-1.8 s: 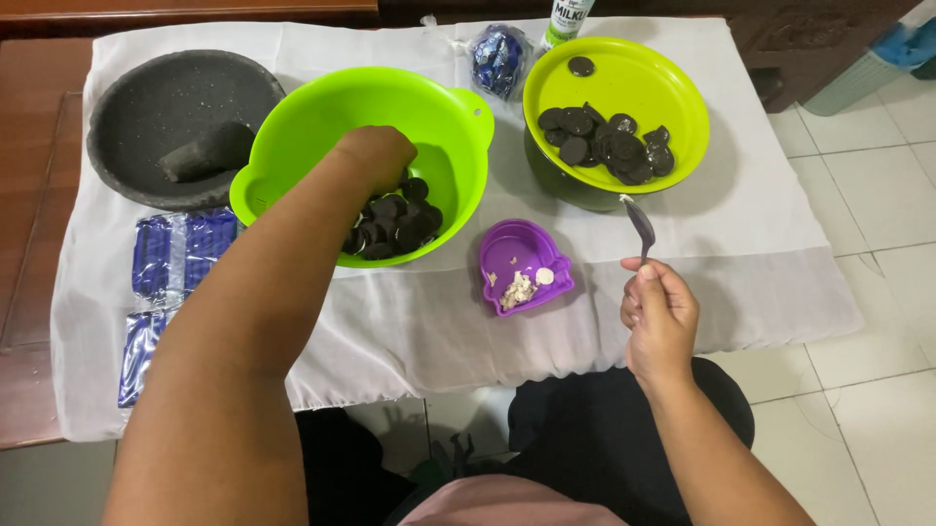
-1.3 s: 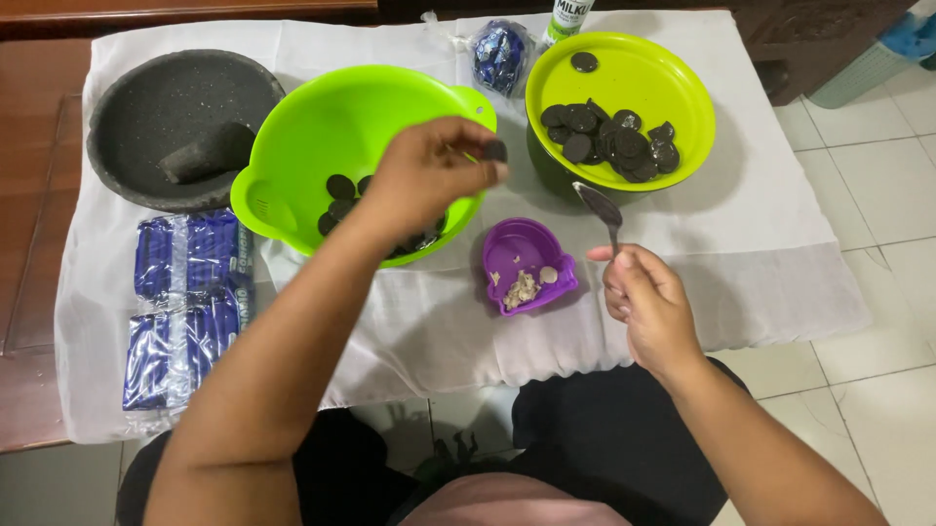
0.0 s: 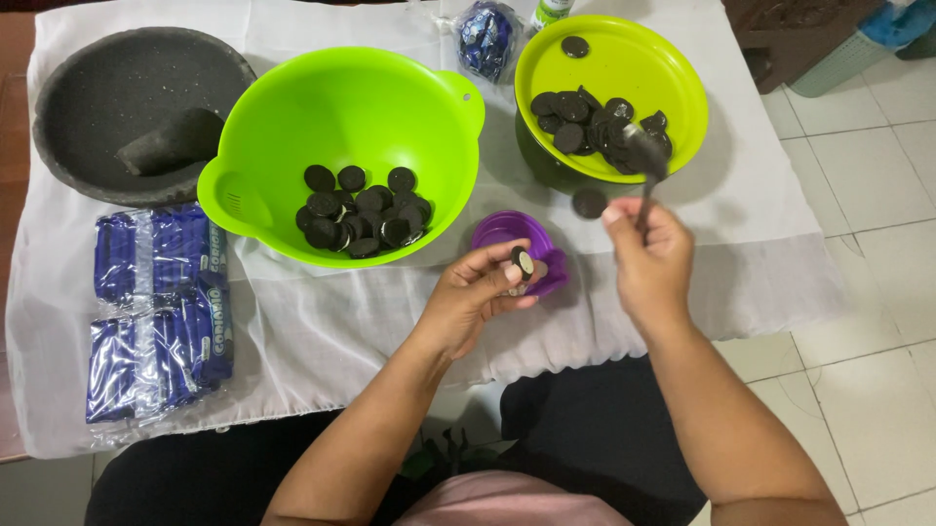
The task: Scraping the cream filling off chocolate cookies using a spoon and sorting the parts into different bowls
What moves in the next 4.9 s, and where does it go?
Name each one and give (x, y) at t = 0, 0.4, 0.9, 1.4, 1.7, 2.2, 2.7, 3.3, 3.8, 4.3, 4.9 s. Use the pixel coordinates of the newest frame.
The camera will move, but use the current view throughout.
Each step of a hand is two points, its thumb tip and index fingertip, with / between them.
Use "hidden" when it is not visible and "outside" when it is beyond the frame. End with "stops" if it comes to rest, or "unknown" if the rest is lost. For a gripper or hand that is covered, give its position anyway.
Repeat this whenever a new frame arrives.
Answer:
metal spoon: (649, 175) (665, 124) (581, 236) (547, 275) (549, 266) (548, 283) (554, 260) (571, 252) (556, 262) (552, 264) (544, 282)
chocolate cookie with cream: (522, 263) (523, 264) (511, 253) (506, 251) (516, 254) (511, 253) (538, 280) (534, 288) (534, 286) (533, 273) (525, 262)
plain chocolate cookie half: (588, 202) (622, 176) (665, 144) stops
left hand: (519, 269)/(524, 241) (521, 276)/(524, 245) (517, 276)/(505, 234) (523, 279)/(497, 237) (531, 278)/(506, 237) (529, 276)/(505, 235) (540, 302)/(525, 240) (530, 306)/(525, 239) (544, 317)/(530, 266) (535, 302)/(524, 262) (527, 283)/(515, 252)
right hand: (607, 209)/(610, 205) (656, 156)/(658, 153) (601, 259)/(579, 262) (566, 298)/(550, 289) (568, 293)/(552, 287) (564, 304)/(547, 298) (573, 287)/(556, 281) (587, 282)/(567, 277) (574, 286)/(560, 278) (576, 282)/(566, 298) (569, 301)/(562, 312)

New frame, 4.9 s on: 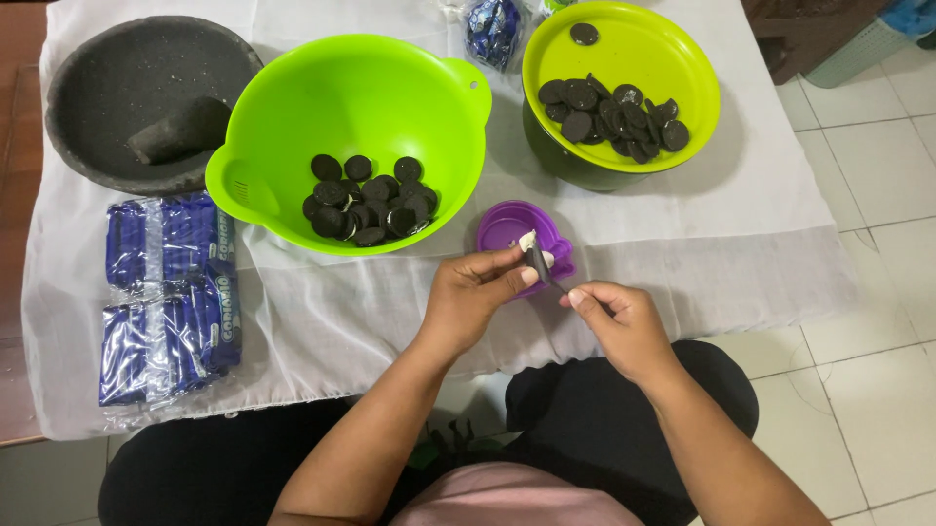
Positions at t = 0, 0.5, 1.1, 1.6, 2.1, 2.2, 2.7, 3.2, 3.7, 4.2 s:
metal spoon: (548, 276) (572, 254) (582, 246) (573, 248) (597, 227) (594, 228) (588, 239) (584, 241) (600, 214) (565, 258)
chocolate cookie with cream: (529, 256) (508, 266) (509, 248) (533, 255) (588, 111) (600, 93) (590, 101) stops
chocolate cookie with cream: hidden hidden hidden hidden hidden hidden hidden (335, 193) (525, 233) hidden
left hand: (532, 277)/(520, 246) (513, 280)/(511, 246) (514, 269)/(512, 242) (521, 261)/(529, 246) (589, 132)/(580, 118) (592, 103)/(584, 89) (372, 147)/(370, 130) (330, 205)/(330, 184) (523, 264)/(525, 207) (543, 273)/(533, 244)
right hand: (574, 296)/(566, 307) (604, 272)/(593, 255) (619, 271)/(601, 259) (602, 278)/(592, 263) (621, 267)/(609, 254) (619, 267)/(607, 255) (611, 273)/(597, 259) (605, 272)/(596, 260) (578, 261)/(578, 240) (549, 273)/(555, 261)

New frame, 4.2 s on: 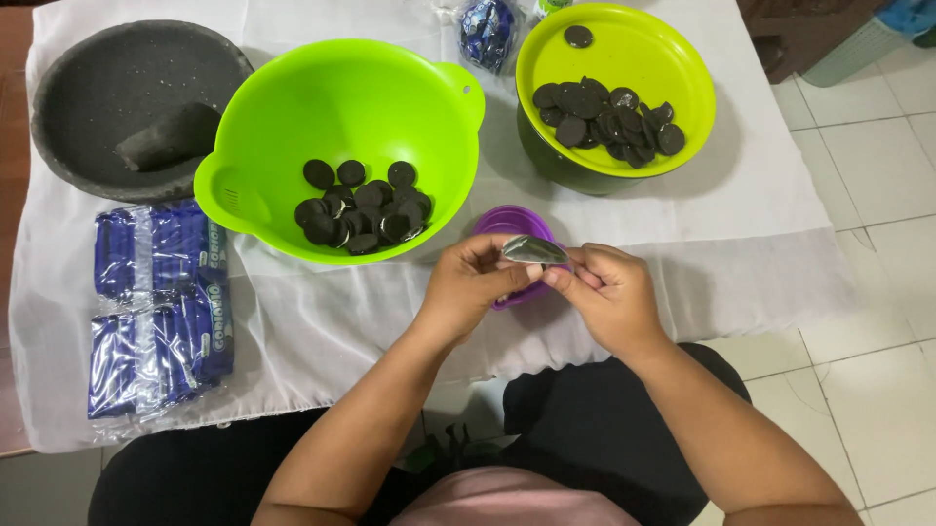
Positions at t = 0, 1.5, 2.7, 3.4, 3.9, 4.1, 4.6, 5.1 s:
metal spoon: (562, 259) (711, 171) (555, 270) (556, 263) (557, 265) (563, 259) (558, 268) (568, 254)
chocolate cookie with cream: hidden (641, 196) (509, 240) (526, 253) (522, 246) (533, 252) (517, 237) (532, 252)
left hand: (539, 274)/(530, 244) (611, 156)/(624, 122) (528, 268)/(503, 224) (544, 277)/(520, 239) (544, 272)/(517, 231) (546, 276)/(522, 237) (533, 266)/(508, 226) (548, 276)/(524, 229)
right hand: (546, 274)/(551, 262) (656, 205)/(656, 208) (577, 288)/(561, 288) (578, 283)/(561, 283) (574, 282)/(558, 284) (579, 277)/(561, 281) (577, 287)/(559, 294) (585, 278)/(565, 285)

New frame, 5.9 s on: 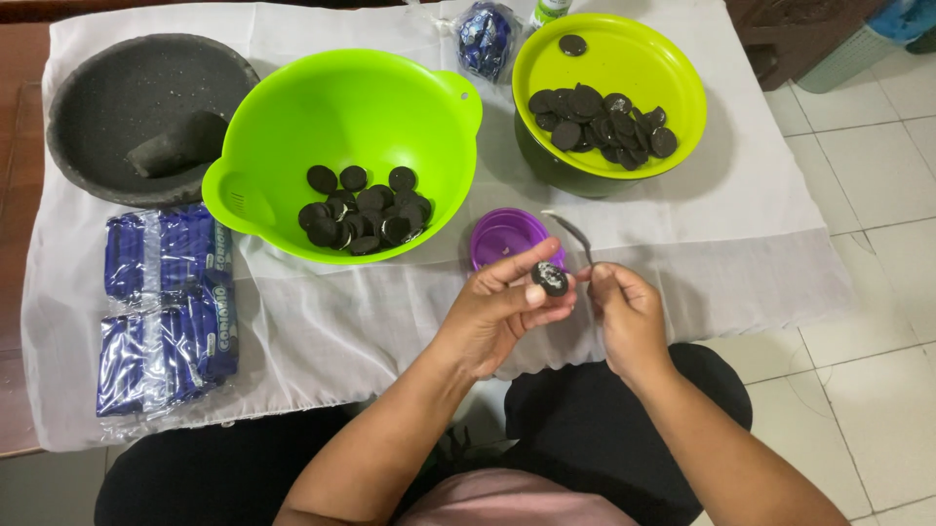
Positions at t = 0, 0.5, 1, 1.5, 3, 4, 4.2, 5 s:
metal spoon: (584, 243) (659, 215) (641, 230) (631, 231) (561, 230) (683, 127) (651, 127) (549, 264)
chocolate cookie with cream: (548, 279) (595, 102) (586, 108) stops
chocolate cookie with cream: hidden hidden hidden (323, 209) (526, 257) (517, 257) (517, 257) (508, 244)
left hand: (544, 293)/(550, 242) (595, 128)/(588, 83) (351, 180)/(336, 158) (298, 222)/(321, 199) (531, 277)/(527, 240) (520, 274)/(512, 238) (521, 274)/(512, 236) (523, 270)/(496, 236)
right hand: (596, 265)/(576, 272) (660, 246)/(640, 249) (645, 256)/(623, 260) (635, 253)/(612, 258) (548, 264)/(548, 259) (681, 152)/(685, 154) (657, 154)/(662, 151) (572, 292)/(558, 284)

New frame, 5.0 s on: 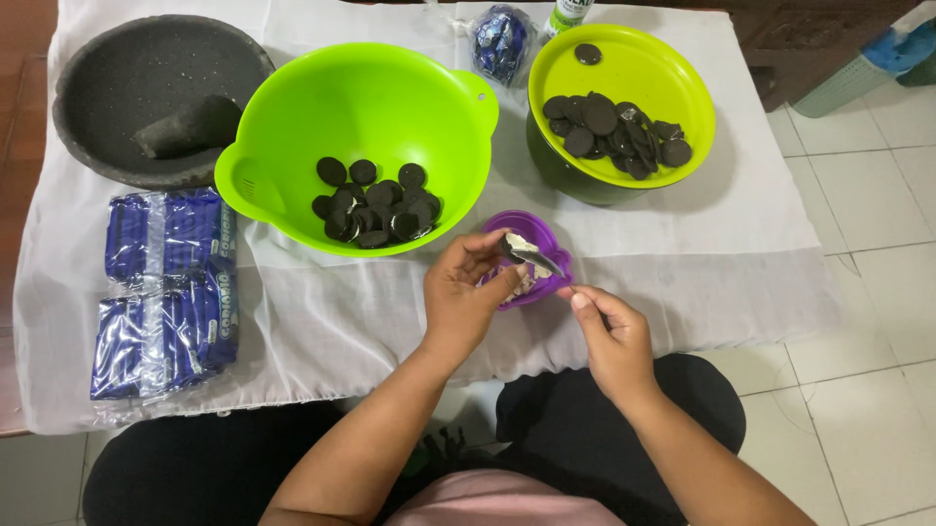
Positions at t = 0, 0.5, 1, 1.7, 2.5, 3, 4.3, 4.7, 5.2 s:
metal spoon: (553, 269) (556, 275) (563, 261) (564, 264) (560, 263) (560, 275) (586, 274) (597, 263) (571, 260)
chocolate cookie with cream: (513, 247) (512, 245) (523, 253) (528, 258) (547, 264) (545, 266) (511, 278) (514, 270) (541, 268)
left hand: (527, 273)/(502, 238) (526, 271)/(500, 234) (540, 278)/(512, 240) (539, 281)/(515, 239) (557, 289)/(544, 254) (555, 290)/(542, 255) (519, 293)/(515, 262) (521, 289)/(513, 254) (554, 286)/(539, 258)
right hand: (574, 297)/(560, 289) (573, 301)/(560, 292) (578, 288)/(563, 280) (580, 290)/(565, 284) (585, 283)/(574, 297) (586, 293)/(578, 299) (612, 290)/(603, 279) (618, 285)/(606, 283) (593, 286)/(587, 287)

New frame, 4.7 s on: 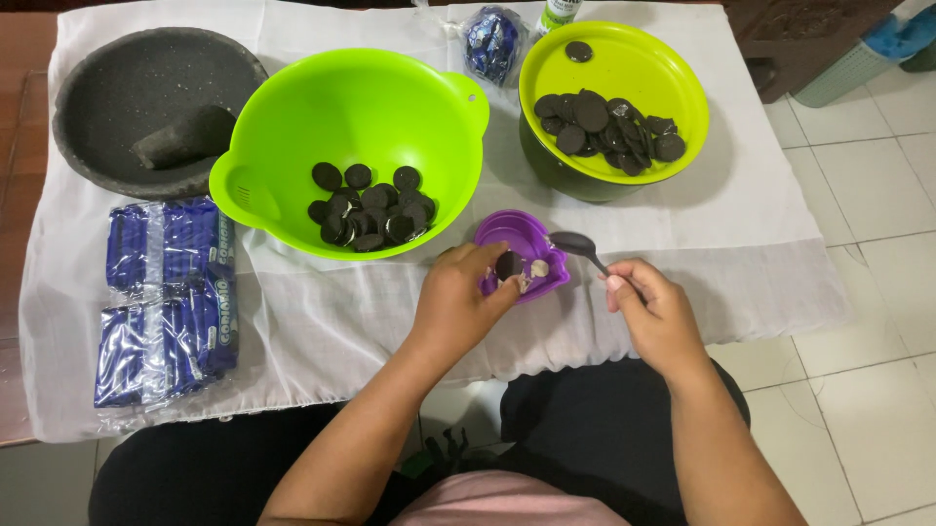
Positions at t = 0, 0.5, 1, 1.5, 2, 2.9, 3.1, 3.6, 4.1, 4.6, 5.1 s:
metal spoon: (592, 257) (566, 255) (570, 257) (568, 259) (581, 256) (557, 253) (559, 252) (576, 268) (586, 254) (553, 277) (570, 259)
chocolate cookie with cream: (507, 266) (535, 264) (535, 259) (537, 259) (531, 252) (525, 245) (523, 239) (516, 239) (522, 254) (533, 258) (510, 269)
left hand: (515, 285)/(506, 250) (548, 282)/(533, 254) (546, 279)/(531, 254) (546, 282)/(535, 245) (541, 273)/(526, 243) (544, 254)/(530, 239) (545, 252)/(523, 231) (530, 258)/(506, 222) (532, 277)/(514, 235) (543, 284)/(529, 244) (517, 287)/(516, 253)
right hand: (614, 279)/(601, 278) (588, 281)/(583, 282) (586, 284)/(572, 283) (587, 284)/(573, 288) (596, 284)/(577, 280) (579, 296)/(564, 287) (582, 298)/(567, 291) (597, 290)/(588, 284) (603, 280)/(588, 287) (581, 300)/(569, 301) (600, 283)/(587, 272)

